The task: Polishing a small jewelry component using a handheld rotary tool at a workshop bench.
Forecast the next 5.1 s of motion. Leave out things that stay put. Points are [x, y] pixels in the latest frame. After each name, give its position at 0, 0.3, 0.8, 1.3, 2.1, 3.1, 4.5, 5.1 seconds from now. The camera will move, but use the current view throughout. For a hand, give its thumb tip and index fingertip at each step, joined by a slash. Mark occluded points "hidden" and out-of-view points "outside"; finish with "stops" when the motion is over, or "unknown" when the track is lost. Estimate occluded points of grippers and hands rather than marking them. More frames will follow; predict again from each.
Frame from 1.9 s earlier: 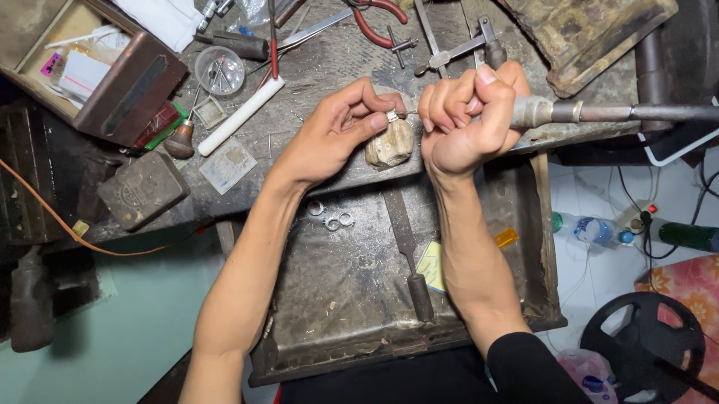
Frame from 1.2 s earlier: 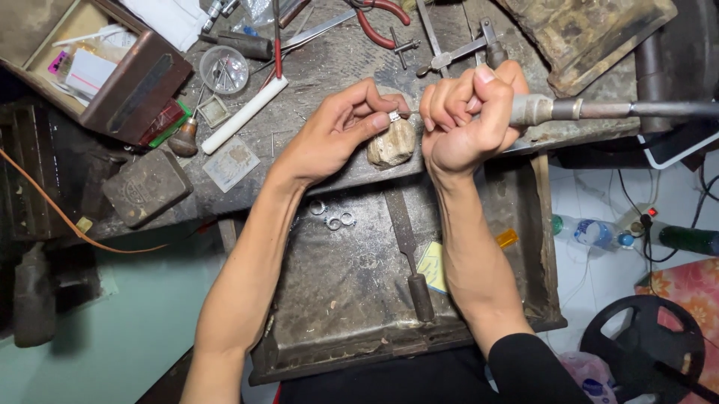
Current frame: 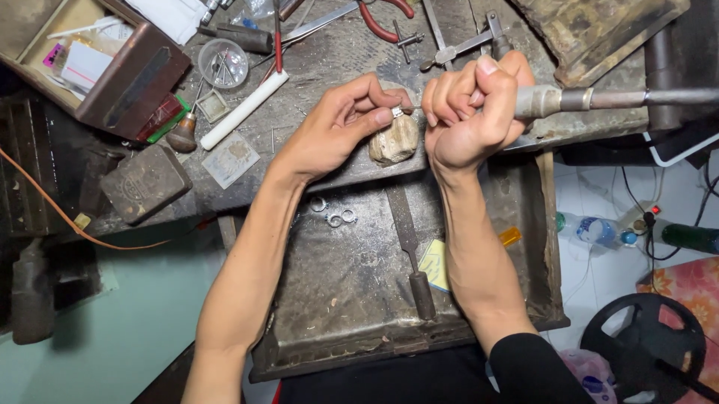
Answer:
gray flex-shaft rotary handpiece: [538, 102] [538, 102] [536, 101] [533, 110] [535, 105] [581, 117] [558, 96] [547, 89]
left hand: [391, 113]/[382, 117] [392, 114]/[381, 118] [394, 114]/[386, 117] [393, 115]/[382, 116] [393, 115]/[378, 117] [390, 85]/[410, 86] [385, 89]/[406, 87] [380, 90]/[399, 93]
right hand: [483, 66]/[484, 98] [484, 65]/[486, 98] [481, 62]/[480, 96] [481, 72]/[481, 101] [480, 70]/[479, 98] [532, 78]/[522, 108] [539, 43]/[507, 82] [528, 40]/[505, 75]

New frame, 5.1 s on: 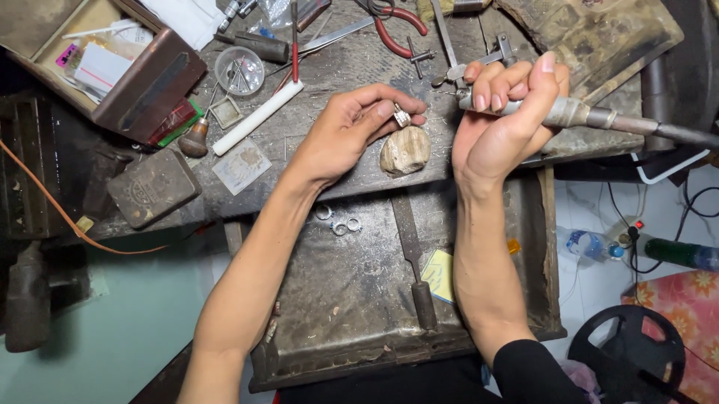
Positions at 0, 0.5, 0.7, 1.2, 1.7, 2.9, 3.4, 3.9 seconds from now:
small silver jewelry piece: [402, 117] [402, 117] [402, 117] [288, 54] [241, 46] [417, 121] stops
gray flex-shaft rotary handpiece: [562, 111] [556, 112] [548, 105] [475, 43] [382, 42] [569, 111] [566, 109] [557, 111]
left hand: [397, 104]/[414, 108] [396, 105]/[414, 109] [397, 109]/[415, 108] [279, 64]/[279, 43] [231, 61]/[232, 40] [406, 126]/[417, 118] [406, 122]/[407, 123] [407, 124]/[406, 126]
right hand: [546, 64]/[521, 95] [539, 63]/[514, 97] [531, 54]/[509, 92] [432, 1]/[432, 25] [338, 6]/[352, 51] [540, 64]/[523, 104] [529, 68]/[520, 105] [518, 70]/[509, 104]

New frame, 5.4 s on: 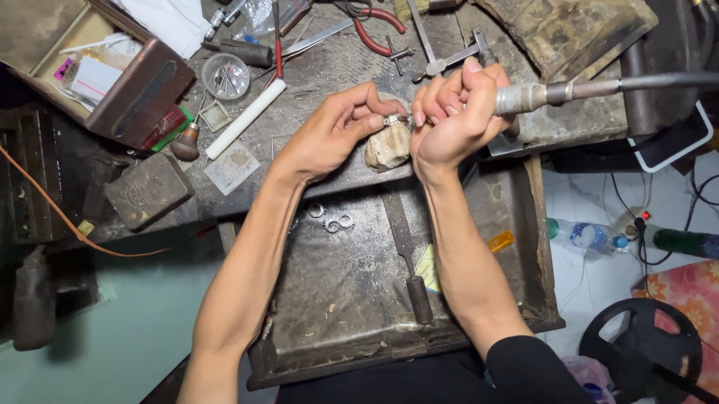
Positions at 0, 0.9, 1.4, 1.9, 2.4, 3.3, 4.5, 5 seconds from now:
gray flex-shaft rotary handpiece: [521, 98] [519, 101] [530, 111] [516, 114] [513, 111] [512, 106] [514, 107] [520, 111]
right hand: [469, 68]/[465, 105] [466, 69]/[464, 104] [479, 75]/[476, 112] [469, 79]/[466, 109] [459, 77]/[458, 107] [454, 76]/[458, 105] [455, 76]/[461, 105] [463, 78]/[464, 107]

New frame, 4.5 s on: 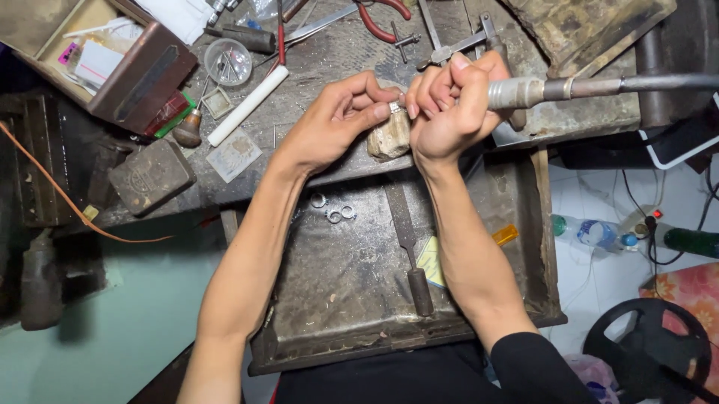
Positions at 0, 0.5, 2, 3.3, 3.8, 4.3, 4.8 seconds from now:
left hand: [390, 110]/[380, 111] [389, 109]/[384, 109] [391, 110]/[381, 110] [389, 112]/[393, 100] [388, 106]/[386, 107] stops
right hand: [459, 61]/[464, 91] [467, 62]/[467, 93] [456, 62]/[461, 92] [524, 57]/[481, 88] [493, 54]/[482, 90] [478, 53]/[476, 87] [477, 52]/[476, 88]

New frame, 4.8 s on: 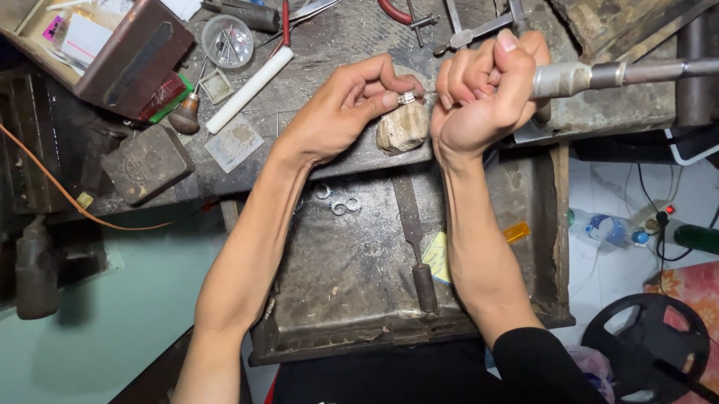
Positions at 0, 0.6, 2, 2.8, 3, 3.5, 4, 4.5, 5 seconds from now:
small silver jewelry piece: [406, 98] [404, 98] [404, 98] [399, 82] [396, 87] [389, 96] [383, 105] [389, 102] [392, 110]
gray flex-shaft rotary handpiece: [561, 80] [557, 93] [552, 93] [574, 108] [578, 116] [558, 120] [527, 125] [508, 120] [509, 123]
left hand: [400, 97]/[393, 99] [401, 98]/[395, 100] [399, 98]/[392, 100] [399, 92]/[405, 56] [393, 98]/[399, 64] [379, 105]/[390, 75] [378, 111]/[390, 66] [388, 126]/[397, 71] [398, 141]/[401, 76]
right hand: [505, 40]/[500, 80] [502, 50]/[498, 86] [492, 55]/[490, 88] [514, 66]/[512, 97] [513, 63]/[511, 102] [474, 81]/[494, 99] [423, 113]/[440, 99] [398, 106]/[417, 91] [401, 125]/[415, 96]

